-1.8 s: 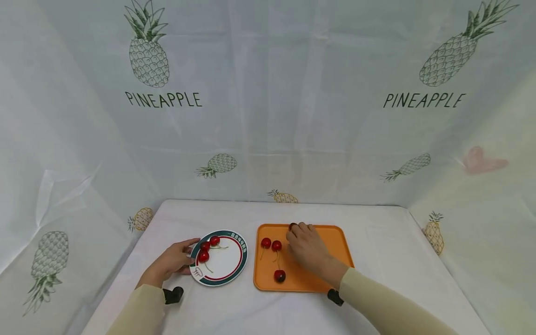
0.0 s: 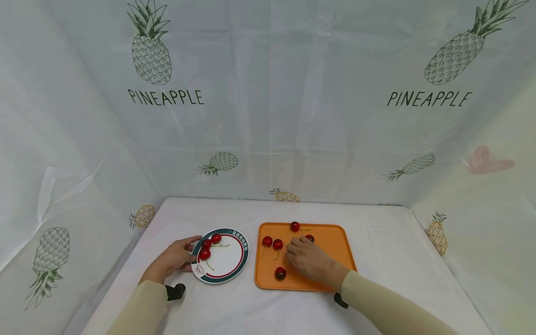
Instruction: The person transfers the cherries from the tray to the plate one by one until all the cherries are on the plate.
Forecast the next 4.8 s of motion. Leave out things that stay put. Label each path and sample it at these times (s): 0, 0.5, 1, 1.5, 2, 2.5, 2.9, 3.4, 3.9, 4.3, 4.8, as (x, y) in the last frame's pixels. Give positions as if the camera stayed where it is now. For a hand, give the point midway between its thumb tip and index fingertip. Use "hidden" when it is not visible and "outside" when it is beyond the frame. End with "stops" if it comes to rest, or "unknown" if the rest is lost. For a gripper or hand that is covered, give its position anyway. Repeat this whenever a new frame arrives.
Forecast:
dark red cherry: (281, 273) (277, 270) (259, 263) (224, 267) (207, 266) stops
right hand: (293, 263) (295, 269) (276, 267) (241, 270) (224, 269) (221, 269) stops

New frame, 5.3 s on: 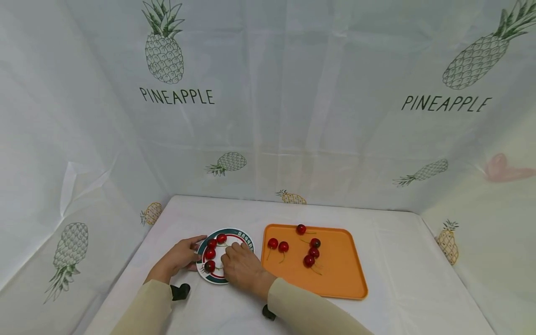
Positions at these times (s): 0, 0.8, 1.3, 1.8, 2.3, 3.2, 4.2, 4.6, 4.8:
red cherry: (313, 253) (313, 253) (313, 253) (313, 253) (313, 253) (313, 253) (296, 246) (275, 244) (265, 244)
right hand: (226, 269) (266, 254) (312, 255) (329, 267) (325, 270) (326, 271) (309, 253) (287, 251) (275, 251)

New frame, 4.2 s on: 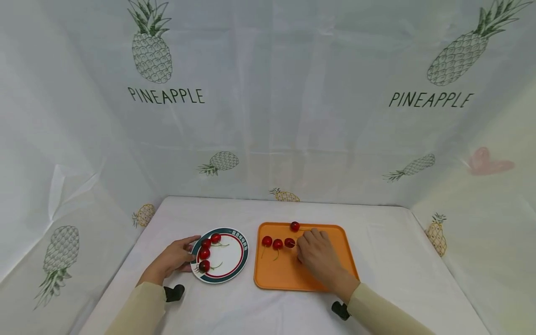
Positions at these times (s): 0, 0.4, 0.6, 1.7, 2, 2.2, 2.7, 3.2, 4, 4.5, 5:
red cherry: (290, 243) (269, 241) (258, 242) (227, 248) (223, 249) (221, 250) (218, 249) stops
right hand: (302, 250) (281, 248) (269, 249) (236, 252) (232, 251) (231, 252) (229, 259) (227, 261) (259, 251) (307, 259) (320, 267)

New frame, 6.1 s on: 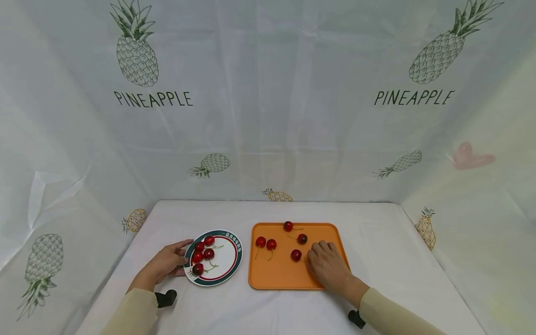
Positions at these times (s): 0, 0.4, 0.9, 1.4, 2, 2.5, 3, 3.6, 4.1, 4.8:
red cherry: (296, 255) (296, 255) (293, 251) (281, 243) (245, 240) (225, 239) (222, 238) stops
right hand: (315, 265) (314, 266) (312, 260) (299, 252) (261, 246) (241, 244) (237, 243) (234, 244) (231, 248) (252, 239)

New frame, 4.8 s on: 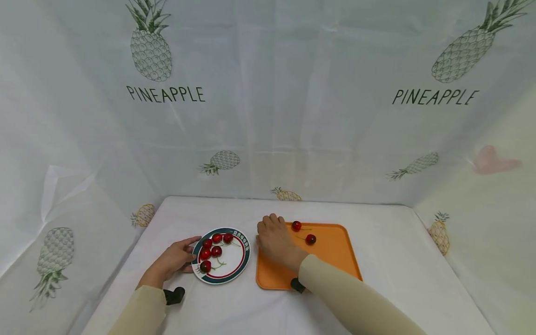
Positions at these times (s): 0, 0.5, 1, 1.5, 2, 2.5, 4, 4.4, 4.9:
bright red cherry: (279, 244) (279, 244) (279, 244) (282, 246) (279, 247) (279, 247) (275, 245) (258, 240) (230, 253)
right hand: (261, 238) (285, 248) (285, 257) (291, 259) (292, 260) (293, 259) (291, 252) (273, 246) (247, 256)

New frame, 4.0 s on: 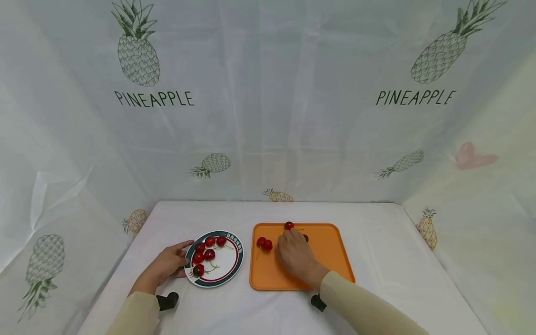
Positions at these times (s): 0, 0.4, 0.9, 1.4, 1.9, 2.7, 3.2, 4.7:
bright red cherry: (267, 245) (251, 240) (223, 254) (213, 265) (212, 273) stops
right hand: (283, 251) (266, 245) (239, 256) (228, 265) (227, 270) (227, 270) (226, 270) (265, 255)

